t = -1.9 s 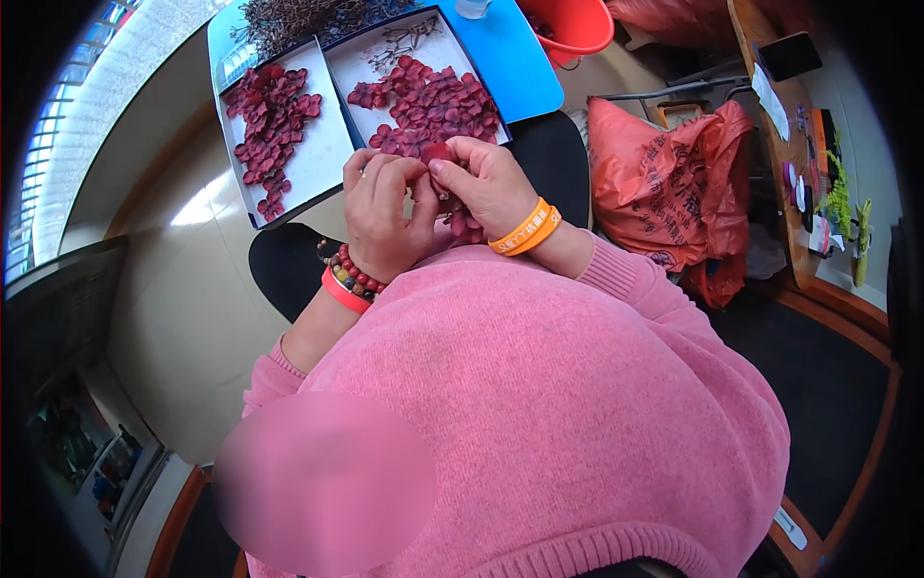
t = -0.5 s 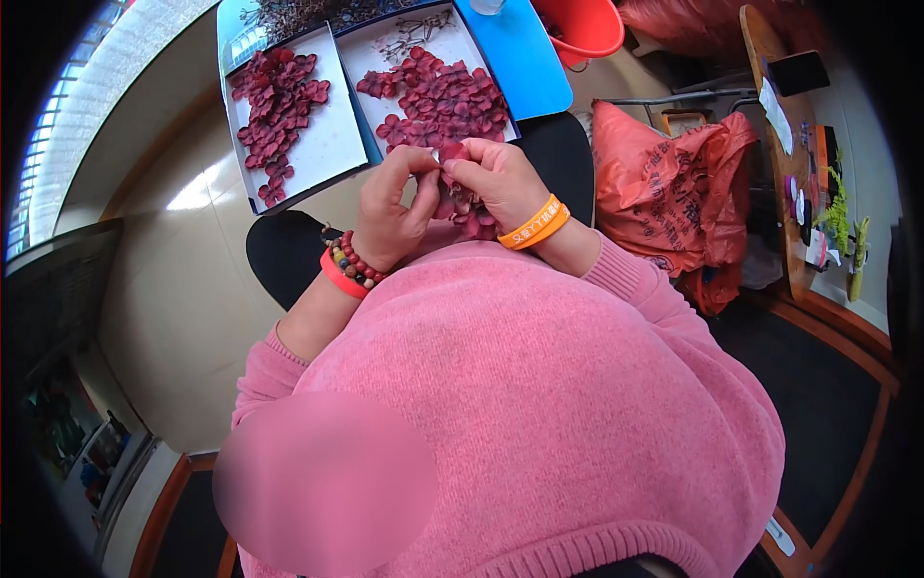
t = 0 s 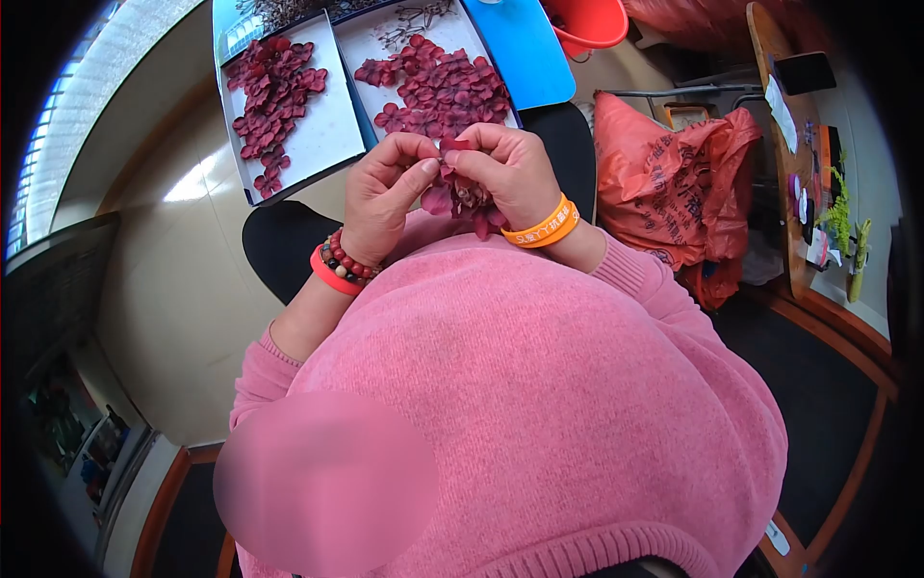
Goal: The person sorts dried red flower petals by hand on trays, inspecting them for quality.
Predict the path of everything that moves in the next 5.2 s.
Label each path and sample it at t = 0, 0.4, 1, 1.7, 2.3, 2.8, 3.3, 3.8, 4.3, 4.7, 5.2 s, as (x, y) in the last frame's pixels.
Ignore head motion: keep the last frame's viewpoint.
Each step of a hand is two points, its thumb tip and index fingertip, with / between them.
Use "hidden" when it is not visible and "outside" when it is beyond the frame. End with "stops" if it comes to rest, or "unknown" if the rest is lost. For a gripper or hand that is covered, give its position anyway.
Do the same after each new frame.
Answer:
red flower sprig: (462, 192) (460, 195) (461, 201) (452, 185) (431, 195) (440, 188) (453, 191) (440, 174) (467, 157) (488, 163) (477, 163)
left hand: (431, 163)/(433, 151) (431, 166)/(432, 152) (430, 172)/(441, 162) (407, 153)/(411, 137) (395, 157)/(405, 156) (407, 185)/(403, 176) (419, 169)/(415, 154) (428, 166)/(424, 168) (406, 135)/(403, 131) (402, 120)/(392, 111) (389, 98)/(389, 94)
right hand: (450, 155)/(453, 164) (450, 155)/(449, 163) (447, 160)/(445, 171) (450, 155)/(441, 147) (426, 169)/(423, 152) (434, 152)/(435, 148) (437, 154)/(436, 152) (439, 167)/(437, 159) (475, 150)/(480, 149) (494, 145)/(496, 144) (482, 146)/(488, 147)

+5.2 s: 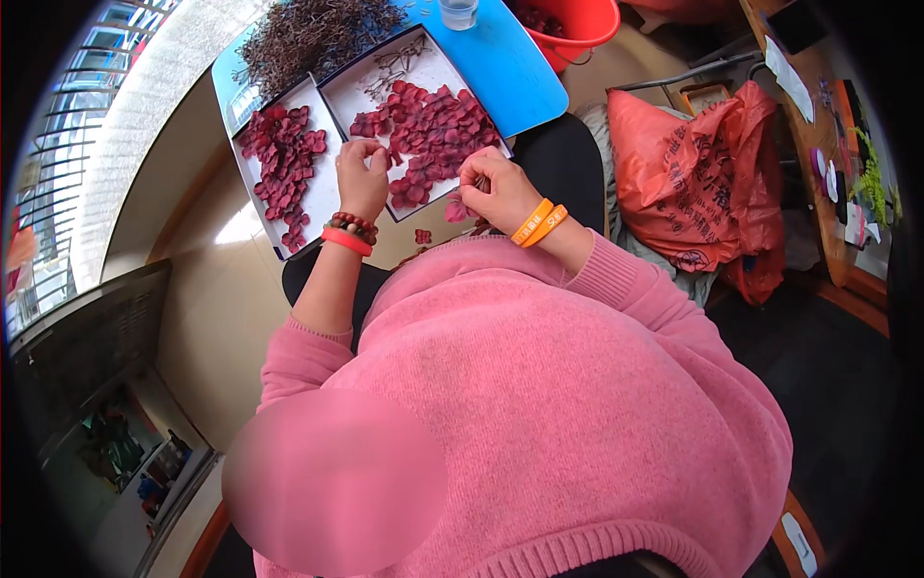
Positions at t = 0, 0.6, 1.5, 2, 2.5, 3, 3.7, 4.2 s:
red flower sprig: (461, 208) (419, 230) (426, 251) (417, 249) (421, 260) (432, 262) (429, 270) (430, 275)
red petal piece: (370, 153) (384, 182) (412, 213) (404, 214) (404, 223) (418, 218) (425, 227) (427, 232)
left hand: (379, 153)/(379, 149) (383, 184)/(391, 176) (406, 218)/(408, 212) (399, 230)/(403, 219) (403, 242)/(406, 233) (413, 242)/(413, 237) (414, 250)/(409, 244) (414, 261)/(414, 251)
right hand: (463, 191)/(469, 190) (418, 213)/(422, 211) (432, 238)/(437, 230) (420, 235)/(428, 229) (423, 241)/(429, 239) (428, 230)/(436, 228) (423, 235)/(425, 232) (424, 238)/(420, 232)

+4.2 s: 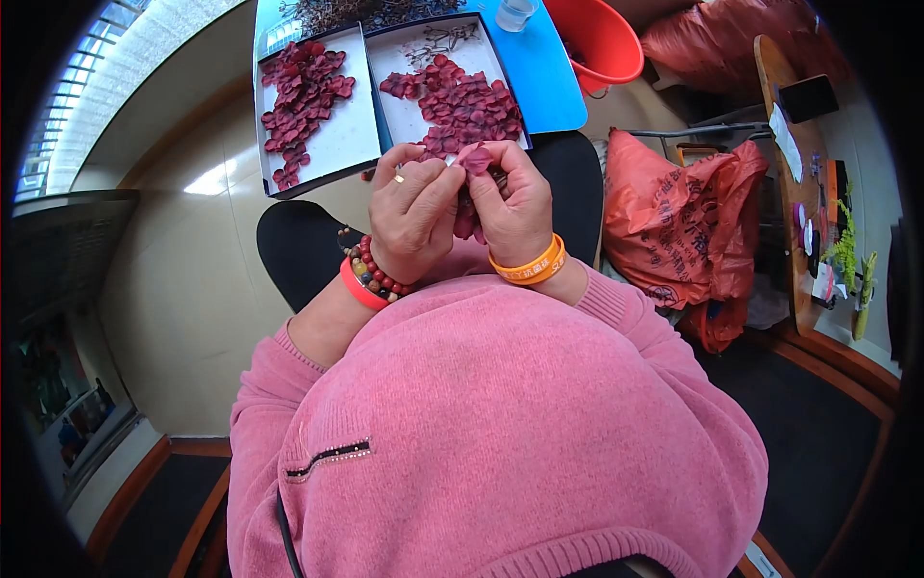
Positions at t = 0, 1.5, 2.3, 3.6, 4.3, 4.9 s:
red flower sprig: (466, 204) (476, 188) (483, 205) (481, 218) (476, 213) (465, 201)
left hand: (453, 186)/(464, 170) (464, 161)/(466, 151) (462, 165)/(463, 153) (465, 174)/(461, 165) (455, 178)/(454, 167) (450, 176)/(452, 171)
right hand: (471, 165)/(465, 160) (481, 153)/(476, 149) (472, 151)/(465, 159) (475, 159)/(464, 180) (472, 158)/(463, 173) (469, 162)/(456, 166)

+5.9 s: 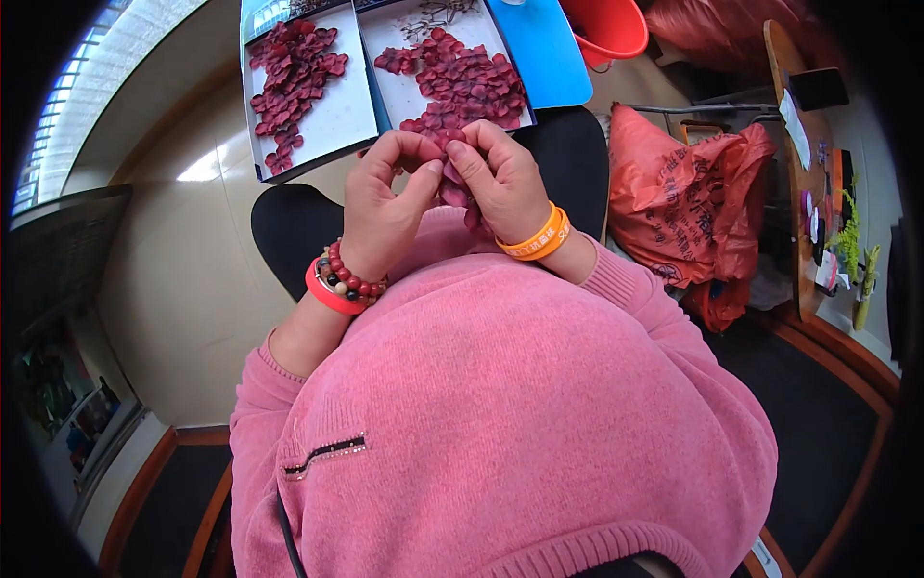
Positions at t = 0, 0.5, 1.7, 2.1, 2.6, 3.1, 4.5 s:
red flower sprig: (456, 188) (471, 204) (426, 192) (432, 186) (438, 181) (451, 185) (470, 171)
left hand: (438, 167)/(435, 155) (437, 180)/(455, 168) (396, 163)/(405, 137) (383, 184)/(388, 180) (400, 184)/(413, 168) (431, 185)/(430, 171) (465, 143)/(463, 152)
right hand: (453, 146)/(449, 155) (456, 150)/(447, 166) (440, 175)/(436, 158) (454, 167)/(451, 152) (459, 169)/(462, 153) (461, 172)/(465, 157) (473, 147)/(481, 146)

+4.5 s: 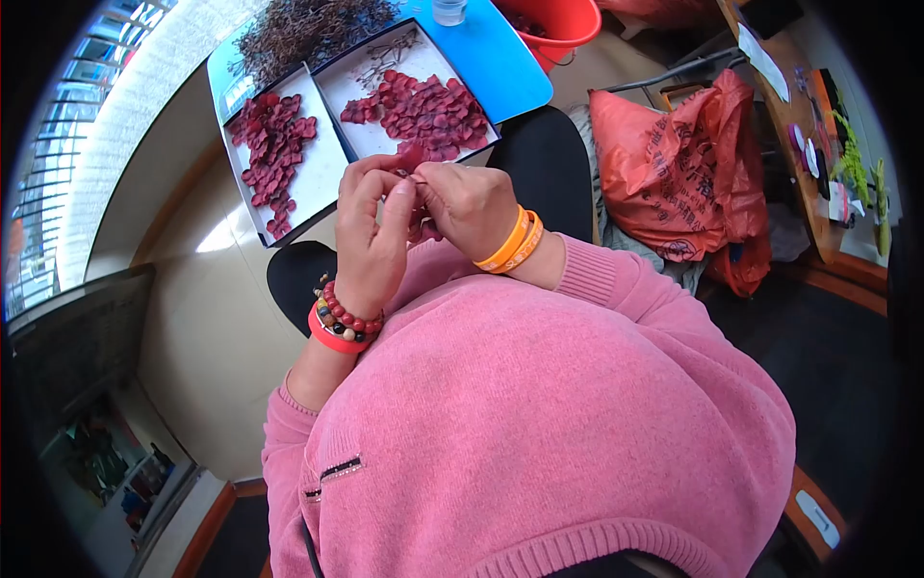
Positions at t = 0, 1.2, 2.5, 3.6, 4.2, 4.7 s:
red flower sprig: (420, 210) (374, 194) (406, 218) (491, 217) (468, 207) (476, 222)
left hand: (405, 187)/(409, 195) (371, 199)/(370, 191) (395, 207)/(400, 213) (403, 150)/(396, 134) (388, 125)/(393, 134) (389, 127)/(401, 138)
right hand: (420, 186)/(428, 182) (384, 226)/(379, 217) (403, 215)/(408, 221) (471, 179)/(474, 182) (441, 161)/(444, 164) (449, 178)/(458, 183)

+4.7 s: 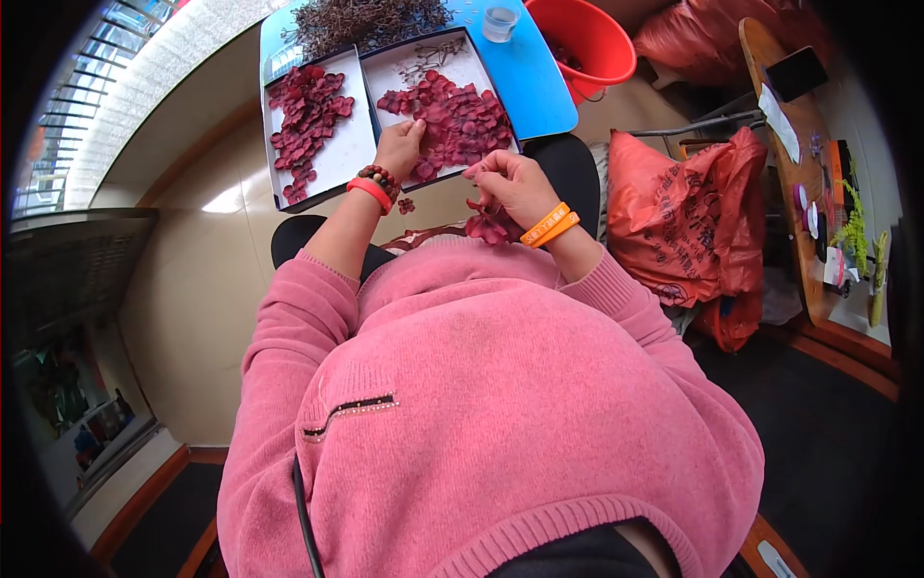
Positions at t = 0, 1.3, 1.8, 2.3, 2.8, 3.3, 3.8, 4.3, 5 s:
red flower sprig: (488, 218) (466, 176) (448, 173) (448, 175) (462, 196) (457, 204) (450, 208) (450, 201) (456, 215)
red petal piece: (422, 123) (433, 115) (434, 124) (452, 130) (470, 144) (459, 143) (456, 138) stops
left hand: (423, 121)/(431, 133) (432, 127)/(433, 131) (425, 143)/(432, 142) (434, 149)/(436, 139) (448, 169)/(454, 156) (432, 172)/(440, 158) (431, 169)/(435, 156) (435, 173)/(442, 157) (436, 180)/(443, 161)
right hand: (472, 173)/(478, 180) (460, 137)/(463, 139) (443, 141)/(447, 136) (455, 145)/(458, 140) (466, 150)/(465, 147) (452, 150)/(449, 148) (447, 154)/(446, 149) (451, 157)/(458, 152) (453, 159)/(447, 154)

